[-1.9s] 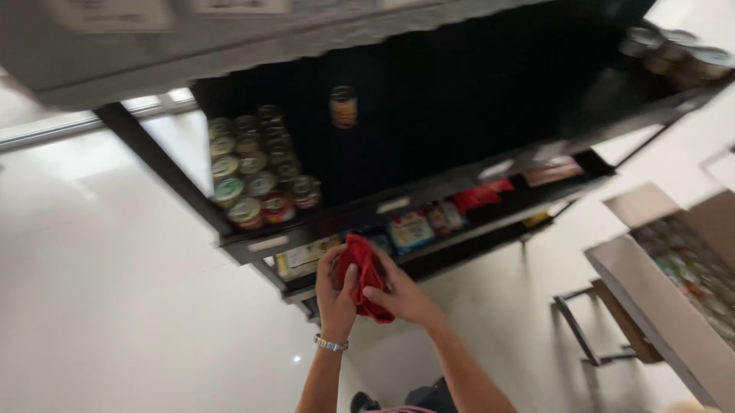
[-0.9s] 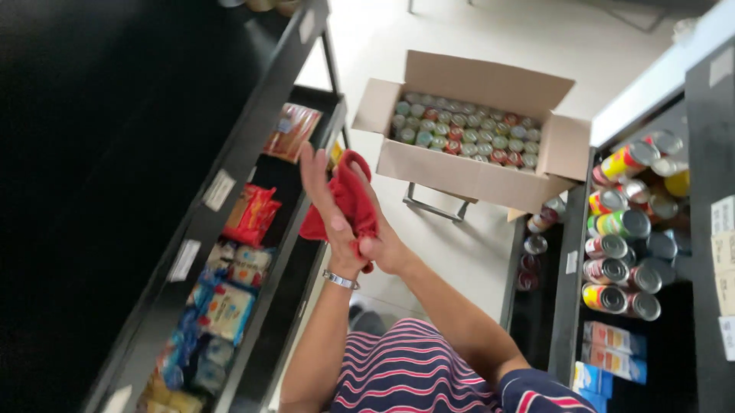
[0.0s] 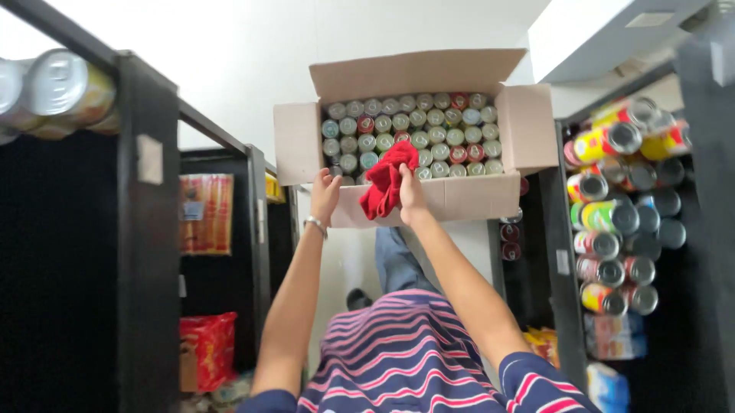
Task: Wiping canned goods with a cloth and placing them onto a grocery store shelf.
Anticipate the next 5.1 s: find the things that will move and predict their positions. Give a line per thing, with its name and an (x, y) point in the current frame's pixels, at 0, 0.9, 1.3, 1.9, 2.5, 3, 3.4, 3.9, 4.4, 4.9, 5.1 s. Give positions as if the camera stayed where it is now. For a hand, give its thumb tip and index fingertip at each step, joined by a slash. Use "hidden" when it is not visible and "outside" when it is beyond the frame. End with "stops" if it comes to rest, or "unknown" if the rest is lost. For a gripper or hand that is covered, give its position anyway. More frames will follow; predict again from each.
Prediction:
red cloth: (387, 180) (366, 174) (370, 174) (381, 95) (406, 32) (374, 21) (362, 24) (384, 67) (391, 77) (314, 212) (357, 296)
blue-label 555 tuna can: hidden hidden (331, 163) (331, 72) (388, 42) (376, 85) (344, 67) (348, 60) (373, 71) (351, 271) (374, 391)
left hand: (338, 177)/(326, 168) (337, 171)/(318, 149) (338, 170)/(320, 156) (339, 72)/(312, 63) (369, 30)/(375, 15) (384, 77)/(380, 49) (359, 59)/(348, 34) (370, 59)/(328, 31) (387, 80)/(351, 74) (338, 296)/(306, 274) (389, 387)/(343, 397)
right hand: (404, 164)/(392, 164) (363, 182)/(365, 153) (374, 160)/(375, 152) (385, 84)/(382, 77) (422, 40)/(415, 29) (364, 38)/(358, 14) (382, 29)/(358, 32) (381, 94)/(373, 72) (399, 92)/(383, 85) (332, 209)/(312, 212) (357, 301)/(333, 300)

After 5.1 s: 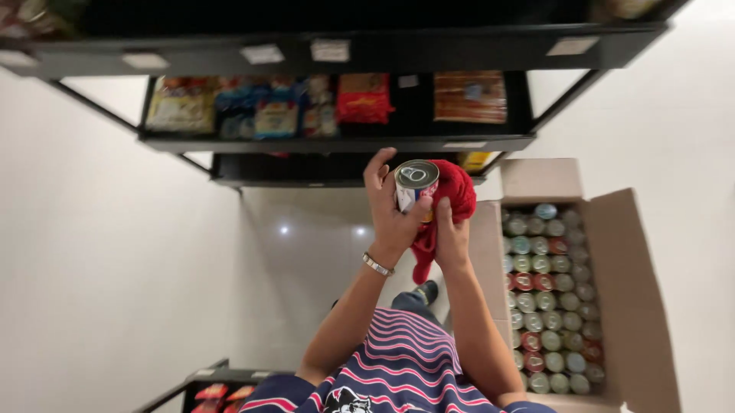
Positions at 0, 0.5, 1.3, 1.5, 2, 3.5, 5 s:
red cloth: (449, 201) (275, 265) (149, 188) (144, 142) (5, 128) (138, 129) (118, 47)
blue-label 555 tuna can: (416, 189) (229, 256) (98, 159) (98, 151) hidden (150, 146) outside
left hand: (426, 198)/(408, 166) (234, 277)/(197, 241) (57, 162)/(59, 135) (58, 147)/(70, 131) outside/(11, 106) (126, 149)/(160, 133) (104, 18)/(101, 2)
right hand: (448, 199)/(443, 182) (249, 234)/(246, 228) (139, 137)/(127, 137) (125, 127)/(130, 133) (12, 156)/outside (115, 152)/(115, 121) outside

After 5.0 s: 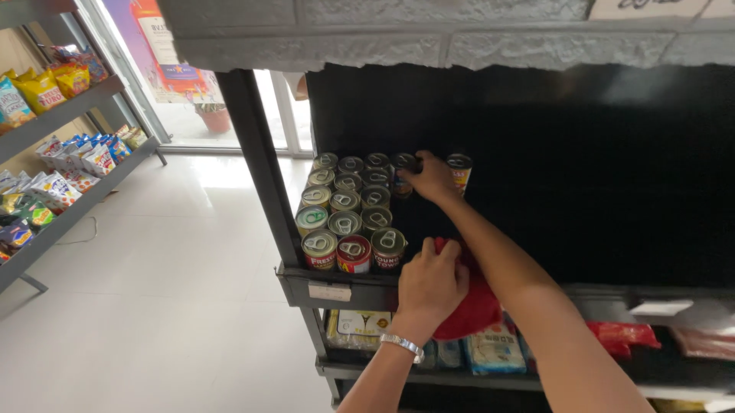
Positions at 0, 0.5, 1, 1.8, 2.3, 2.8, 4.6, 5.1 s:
red cloth: (469, 301) outside outside outside hidden hidden hidden hidden
left hand: (461, 268)/(456, 250) outside/(491, 376) outside/(500, 329) outside/(726, 331) unknown
right hand: (401, 174)/(419, 155) (554, 404)/(454, 335) outside outside unknown

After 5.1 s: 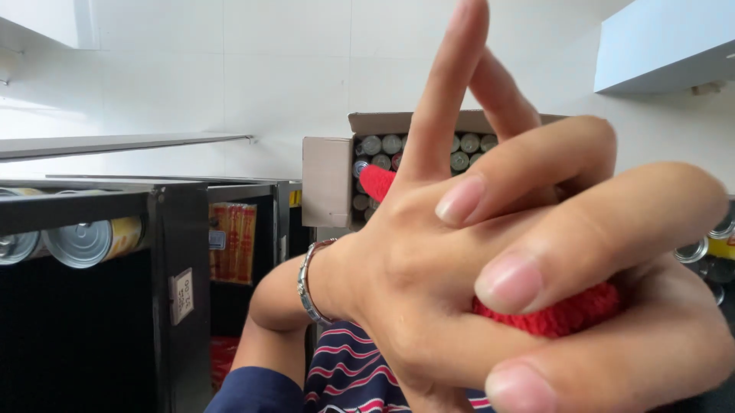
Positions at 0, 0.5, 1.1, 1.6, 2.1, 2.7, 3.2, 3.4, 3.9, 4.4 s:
red cloth: (546, 310) (627, 315) outside (435, 168) (439, 191) (390, 176) (443, 199) (483, 200) (461, 349) outside
green-label 555 sardine can: hidden hidden hidden hidden (361, 206) (348, 166) (393, 174) (466, 244) (472, 388) outside
right hand: (544, 237)/(547, 293) (638, 172)/(587, 221) (601, 309)/(630, 252) (430, 162)/(436, 149) (430, 204)/(432, 178) (418, 163)/(399, 158) (434, 227)/(430, 165) (496, 212)/(470, 174) (473, 354)/(438, 320) outside

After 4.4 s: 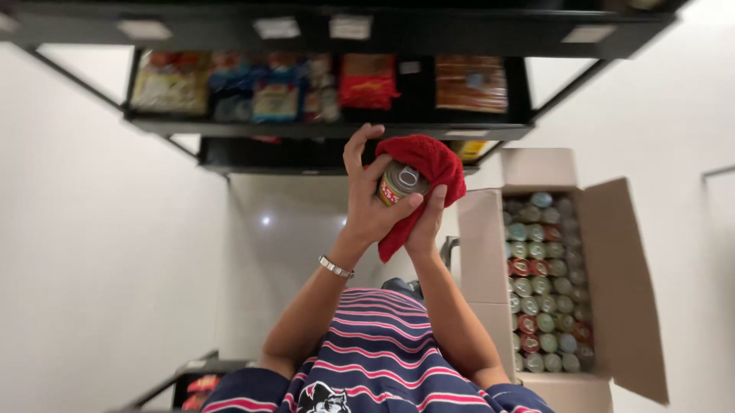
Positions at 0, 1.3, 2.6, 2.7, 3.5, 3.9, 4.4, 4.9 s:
red cloth: (427, 172) (93, 156) (170, 142) (160, 128) (108, 4) (105, 3) (154, 83) (395, 214)
green-label 555 sardine can: (401, 184) outside (155, 144) (174, 124) outside outside outside hidden
left hand: (425, 197)/(401, 156) (4, 102)/(78, 86) (159, 138)/(179, 116) (169, 124)/(173, 101) (113, 9)/outside (111, 10)/outside (165, 102)/(169, 67) (392, 188)/(407, 179)
right hand: (448, 184)/(419, 158) (75, 130)/(49, 82) (192, 154)/(189, 135) (200, 140)/(197, 118) outside outside (112, 55)/(119, 13) (394, 208)/(411, 198)

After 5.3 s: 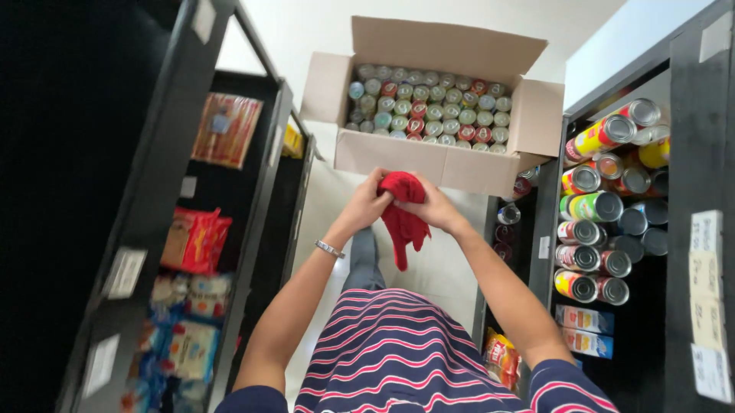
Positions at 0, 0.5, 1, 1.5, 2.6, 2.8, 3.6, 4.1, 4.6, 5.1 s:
red cloth: (403, 210) (412, 99) (397, 106) (397, 119) (464, 67) (489, 40) outside (315, 170) (269, 366) outside
white-label Century tuna can: (356, 91) (356, 91) (353, 94) (351, 91) (455, 34) (477, 22) (449, 11) (337, 168) outside outside
left hand: (391, 190)/(392, 175) (367, 114)/(357, 99) (355, 117)/(347, 90) (359, 110)/(351, 95) (459, 39)/(444, 22) (487, 34)/(471, 8) (476, 22)/outside (365, 166)/(312, 156) (266, 383)/outside outside
right hand: (397, 202)/(398, 176) (421, 88)/(426, 81) (395, 131)/(397, 102) (399, 133)/(404, 121) (467, 53)/(458, 62) (502, 39)/(489, 41) (492, 6)/(465, 8) (317, 146)/(307, 165) (279, 370)/(266, 365) outside

